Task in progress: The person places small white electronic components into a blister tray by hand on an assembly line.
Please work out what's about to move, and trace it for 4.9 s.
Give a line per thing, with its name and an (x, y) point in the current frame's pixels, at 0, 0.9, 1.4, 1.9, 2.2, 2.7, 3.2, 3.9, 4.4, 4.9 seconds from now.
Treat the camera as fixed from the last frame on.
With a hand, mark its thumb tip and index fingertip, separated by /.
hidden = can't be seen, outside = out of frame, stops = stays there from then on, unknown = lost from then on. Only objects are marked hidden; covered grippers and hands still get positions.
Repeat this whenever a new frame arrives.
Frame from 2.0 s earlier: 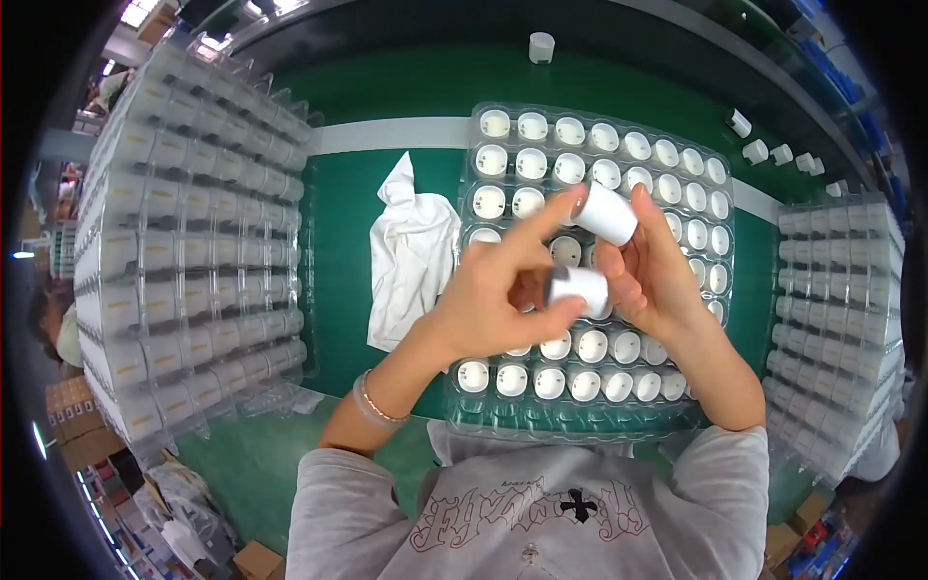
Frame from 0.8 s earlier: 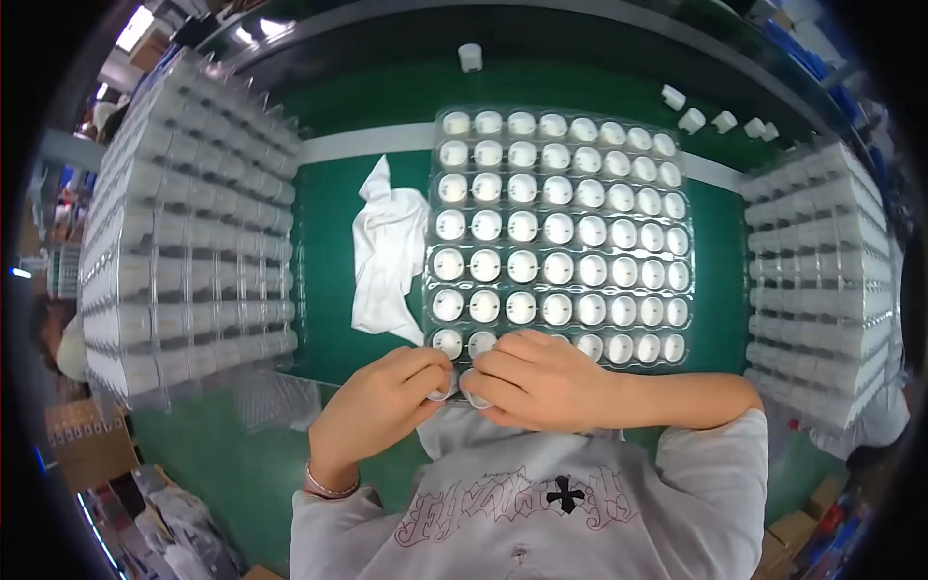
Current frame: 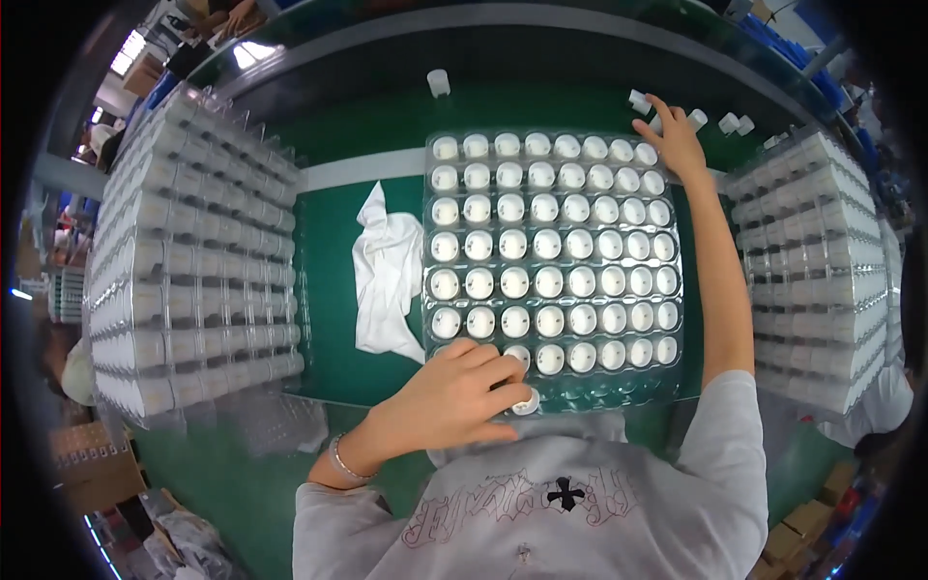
white cylindrical component: (523, 400) (478, 394) stops
white cylindrical component: (639, 101) (639, 101) (620, 86) (494, 207) (483, 204) (489, 209) (487, 213) (505, 236) (500, 229) (500, 226)
white cylindrical component: (657, 125) (649, 116) (635, 136) (603, 179) (545, 204) (545, 205) (545, 210) (548, 206) (554, 224) (554, 223)
left hand: (511, 431)/(516, 401) (476, 410)/(479, 393) (517, 247)/(525, 217) (515, 244)/(504, 193) (508, 249)/(493, 200) (509, 252)/(494, 204) (509, 256)/(489, 206) (513, 264)/(527, 201) (491, 234)/(502, 221) (499, 231)/(502, 206)
right hand: (634, 122)/(644, 94) (634, 112)/(644, 96) (603, 101)/(608, 81) (569, 201)/(571, 176) (561, 223)/(543, 184) (565, 240)/(552, 191) (561, 245)/(563, 211) (566, 235)/(566, 203) (573, 201)/(552, 204) (567, 209)/(559, 203)

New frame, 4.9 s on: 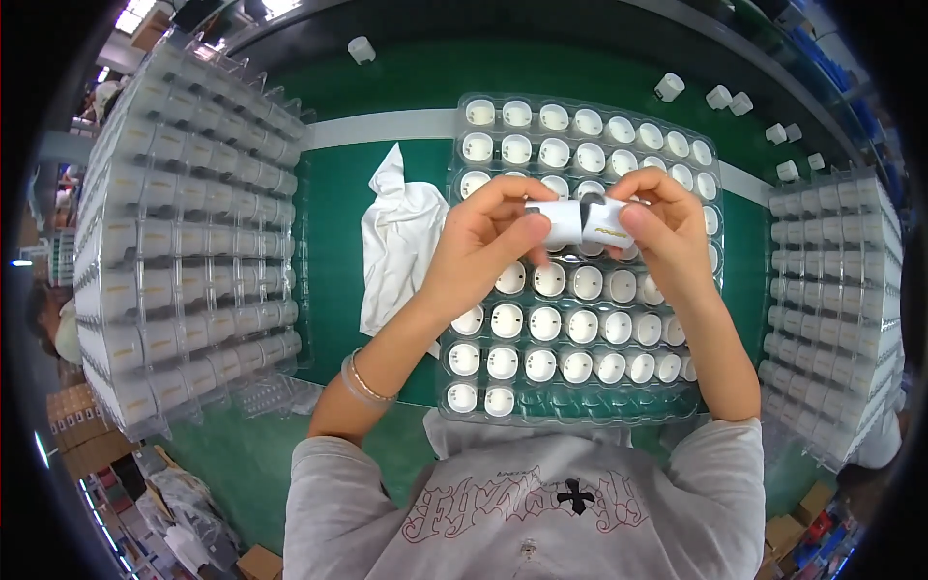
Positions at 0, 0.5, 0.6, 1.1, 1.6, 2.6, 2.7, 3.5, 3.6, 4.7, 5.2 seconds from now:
white cylindrical component: (554, 222) (554, 237) (559, 296) (546, 359) (536, 404) stops
white cylindrical component: (609, 222) (599, 203) (628, 235) (599, 331) (570, 405) stops
white cylindrical component: (718, 97) (718, 97) (718, 97) (718, 97) (718, 97) (611, 220) (596, 255) (582, 226) (579, 226) (596, 309) (580, 278)
white cylindrical component: (741, 103) (741, 103) (741, 103) (741, 103) (741, 103) hidden hidden (642, 230) (639, 230) (616, 240) (638, 233)
left hand: (544, 221)/(547, 190) (560, 276)/(563, 209) (557, 325)/(586, 262) (519, 427)/(551, 383) (585, 239)/(602, 206) (587, 273)/(589, 223) (589, 284)/(594, 247) (575, 261)/(575, 208) (574, 261)/(576, 208) (580, 326)/(630, 269) (559, 295)/(581, 200)
right hand: (625, 208)/(613, 197) (608, 245)/(620, 194) (631, 278)/(640, 235) (583, 510)/(568, 481) (668, 542)/(668, 511) (612, 229)/(609, 189) (593, 276)/(587, 228) (636, 263)/(650, 191) (637, 262)/(650, 190) (653, 205)/(621, 237) (674, 205)/(646, 236)

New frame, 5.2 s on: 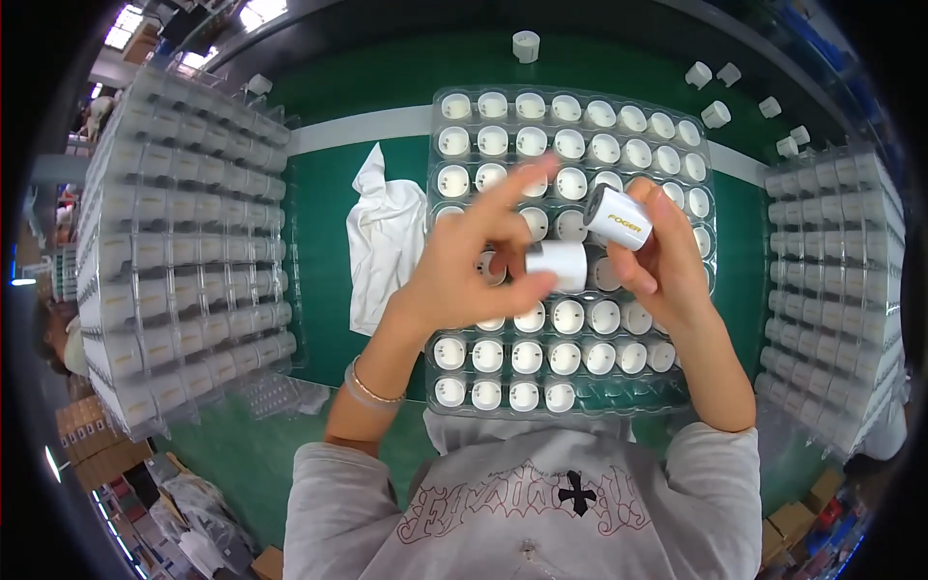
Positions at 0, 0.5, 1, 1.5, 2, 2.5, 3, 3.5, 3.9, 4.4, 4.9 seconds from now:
white cylindrical component: (557, 267) (555, 263) (571, 288) (564, 269) (553, 241) (593, 394) stops
white cylindrical component: (618, 217) (615, 217) (610, 217) (612, 221) (600, 234) (649, 389) (640, 392) (631, 394) stops
left hand: (537, 285)/(555, 187) (550, 284)/(544, 159) (560, 298)/(599, 227) (556, 287)/(568, 182) (542, 270)/(547, 204) (581, 404)/(608, 373) (587, 390)/(610, 352) (564, 362)/(580, 333) (566, 369)/(577, 344) (577, 396)/(592, 370) (496, 305)/(506, 247)
right hand: (653, 187)/(626, 221) (651, 184)/(618, 217) (646, 185)/(605, 200) (644, 191)/(605, 202) (588, 260)/(600, 201) (647, 404)/(655, 362) (574, 572)/(567, 567) unknown

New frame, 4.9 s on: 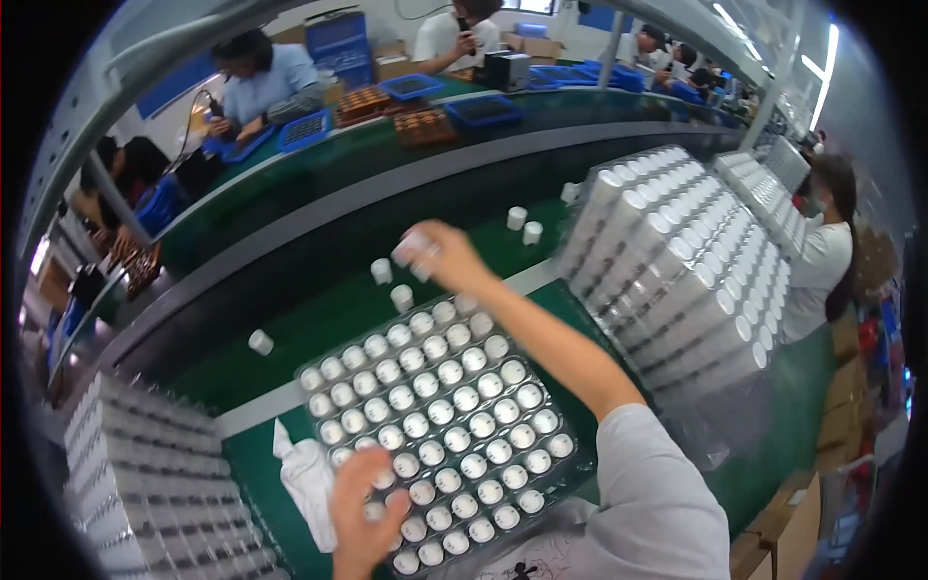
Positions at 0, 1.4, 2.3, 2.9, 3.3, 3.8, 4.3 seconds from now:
white cylindrical component: (410, 246) (362, 368) (360, 375) hidden hidden hidden hidden
white cylindrical component: (423, 267) (391, 349) (384, 354) (597, 461) (581, 467) (581, 467) hidden
filled clear blister tray: (438, 428) (438, 428) (438, 428) (438, 428) (438, 428) (440, 449) (417, 511)
left hand: (398, 496)/(379, 460) (368, 385)/(344, 357) (379, 392)/(334, 354) (558, 498)/(566, 480) (479, 502)/(457, 471) (391, 468)/(323, 442) (380, 524)/(278, 476)
right hand: (403, 263)/(406, 250) (403, 361)/(388, 330) (400, 368)/(390, 335) (591, 479)/(586, 454) (593, 425)/(577, 396) (556, 387)/(538, 332) (572, 408)/(555, 340)

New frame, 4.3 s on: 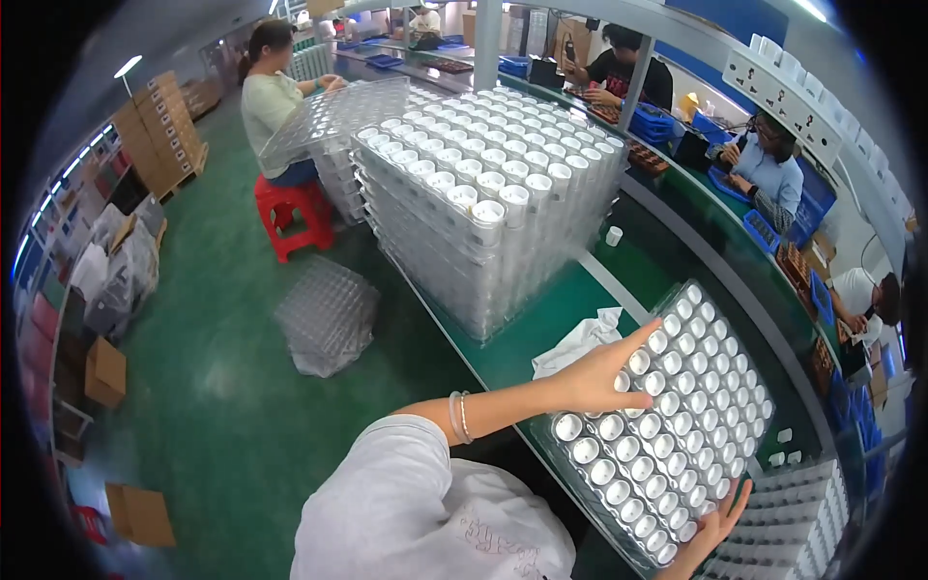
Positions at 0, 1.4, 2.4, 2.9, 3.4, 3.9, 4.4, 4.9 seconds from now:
filled clear blister tray: (667, 425) (475, 105) (450, 17) (508, 120) (484, 135) (437, 129) (363, 123) (377, 117)
empty clear blister tray: (336, 119) (345, 123) (653, 193) (779, 453) (624, 464) stops
left hand: (645, 403)/(653, 318) (327, 153)/(325, 137) (600, 185)/(601, 123) (450, 163)/(439, 162) (352, 134)/(359, 149) (353, 154)/(334, 144) (272, 162)/(285, 150) (311, 145)/(310, 133)
right hand: (708, 512)/(744, 477) (600, 277)/(597, 211) (771, 249)/(797, 227) (811, 549)/(816, 539) (733, 409)/(757, 391) (546, 121)/(559, 113) (429, 102)/(427, 99) (476, 91)/(479, 84)

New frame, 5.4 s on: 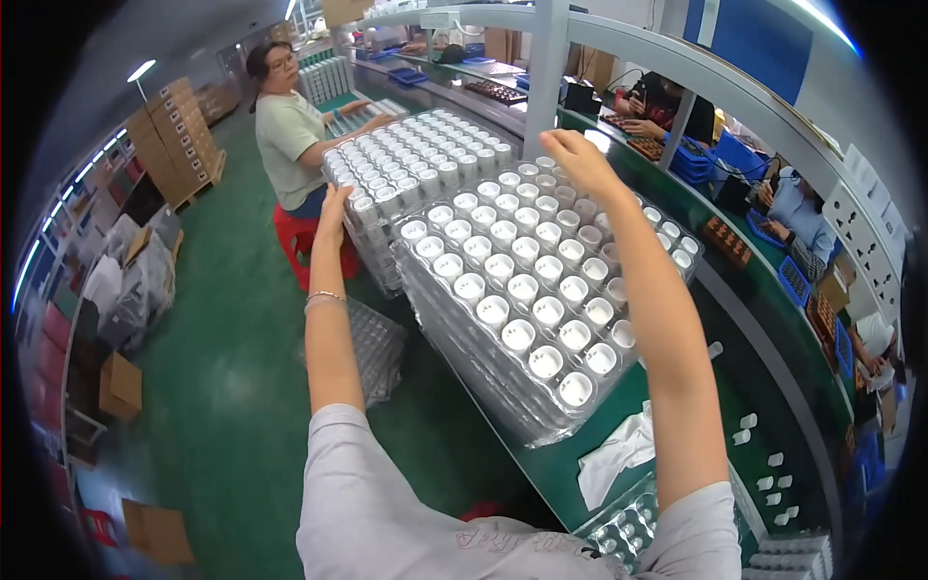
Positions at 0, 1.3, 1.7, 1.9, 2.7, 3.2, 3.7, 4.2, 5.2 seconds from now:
white cylindrical component: hidden (740, 448) (708, 456) (707, 452) (686, 442) (687, 448) (696, 458) (707, 460) (706, 471)
white cylindrical component: hidden (730, 477) (735, 475) (718, 471) (707, 454) (711, 464) (713, 470) (720, 473) (725, 481)
left hand: (348, 184)/(332, 181) (688, 500)/(707, 471) (700, 469)/(717, 448) (699, 466)/(716, 442) (688, 451)/(700, 427) (691, 464)/(703, 437) (695, 478)/(709, 452) (702, 478)/(717, 452) (704, 467)/(701, 457)
right hand: (540, 137)/(538, 138) (751, 451)/(751, 439) (764, 458)/(736, 458) (738, 460)/(719, 457) (706, 459)/(709, 445) (706, 478)/(719, 456) (709, 484)/(724, 464) (729, 475)/(727, 461) (722, 491)/(732, 478)

